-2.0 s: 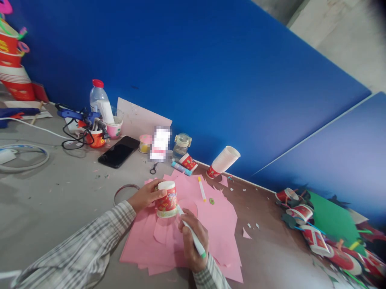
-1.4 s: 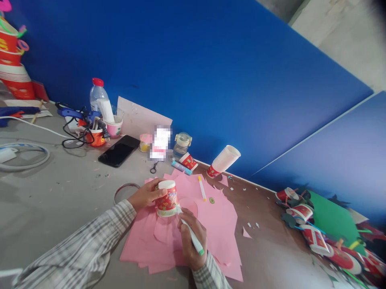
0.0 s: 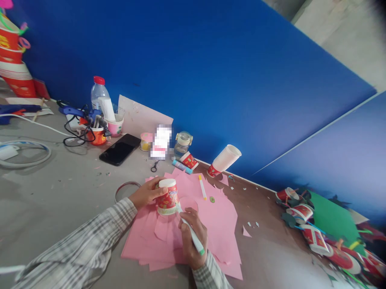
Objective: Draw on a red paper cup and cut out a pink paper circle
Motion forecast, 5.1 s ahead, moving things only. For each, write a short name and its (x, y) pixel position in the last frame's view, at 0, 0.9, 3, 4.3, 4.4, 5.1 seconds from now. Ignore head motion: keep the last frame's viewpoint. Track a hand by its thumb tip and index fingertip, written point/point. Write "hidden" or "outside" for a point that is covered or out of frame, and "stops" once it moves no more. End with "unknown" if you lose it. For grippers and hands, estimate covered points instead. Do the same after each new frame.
white marker with green end: (192, 230) (226, 206) (230, 212) (185, 203) (185, 204) (200, 183)
left hand: (168, 190)/(170, 183) (168, 190)/(170, 181) (156, 181)/(163, 173) (169, 195)/(173, 190) (170, 196)/(173, 193) (166, 190)/(170, 176)
right hand: (185, 223)/(179, 217) (215, 203)/(217, 191) (232, 207)/(218, 193) (183, 196)/(178, 198) (185, 199)/(180, 200) (196, 188)/(197, 177)

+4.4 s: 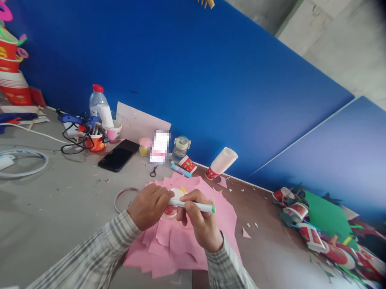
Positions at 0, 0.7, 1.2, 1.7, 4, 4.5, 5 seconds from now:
red patterned paper cup: (172, 206) (172, 206) (173, 204) (168, 199) (167, 197) (169, 197) (164, 197)
white marker with green end: (192, 206) (201, 186) (190, 182) stops
white marker with yellow end: (185, 192) (185, 192) (185, 218) (182, 203) (240, 215) (227, 203) (203, 215)
yellow marker cap: (183, 190) (183, 190) hidden hidden (151, 179) hidden hidden
pink paper circle: (188, 216) (188, 216) (188, 216) (188, 216) (188, 216) (189, 217) (181, 223)
left hand: (172, 200)/(175, 197) (168, 195)/(170, 180) (172, 205)/(175, 185) (173, 207)/(172, 179) (156, 191)/(161, 187) (171, 195)/(171, 187) (162, 188)/(166, 178)
right hand: (187, 202)/(182, 203) (196, 192)/(196, 180) (183, 209)/(186, 201) (187, 208)/(185, 199) (229, 203)/(223, 195) (215, 200)/(203, 190) (191, 212)/(188, 207)

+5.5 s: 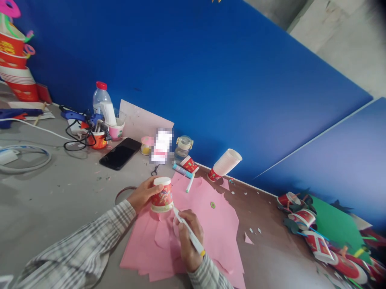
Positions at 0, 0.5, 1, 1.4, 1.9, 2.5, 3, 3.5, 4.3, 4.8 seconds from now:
white marker with yellow end: (189, 230) (182, 235) (180, 233) (179, 231) (177, 232) (178, 232) (177, 231) (178, 231) (176, 233) (175, 233)
right hand: (181, 223)/(179, 217) (175, 228)/(170, 218) (173, 224)/(169, 215) (172, 222)/(168, 213) (170, 225)/(166, 215) (170, 224)/(166, 215) (170, 223)/(166, 214) (171, 222)/(167, 213) (168, 225)/(165, 215) (169, 225)/(165, 215)

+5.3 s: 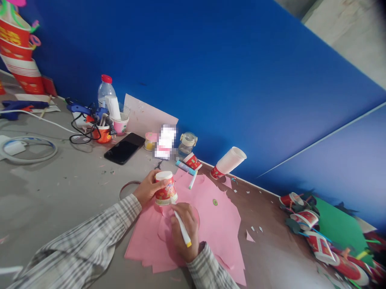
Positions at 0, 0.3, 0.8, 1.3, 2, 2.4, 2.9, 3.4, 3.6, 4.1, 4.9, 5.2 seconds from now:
white marker with yellow end: (182, 225) (182, 225) (182, 228) (176, 232) (177, 228) stops
right hand: (174, 217)/(171, 207) (174, 217)/(171, 208) (174, 220)/(171, 210) (168, 225)/(165, 214) (169, 221)/(166, 210) stops

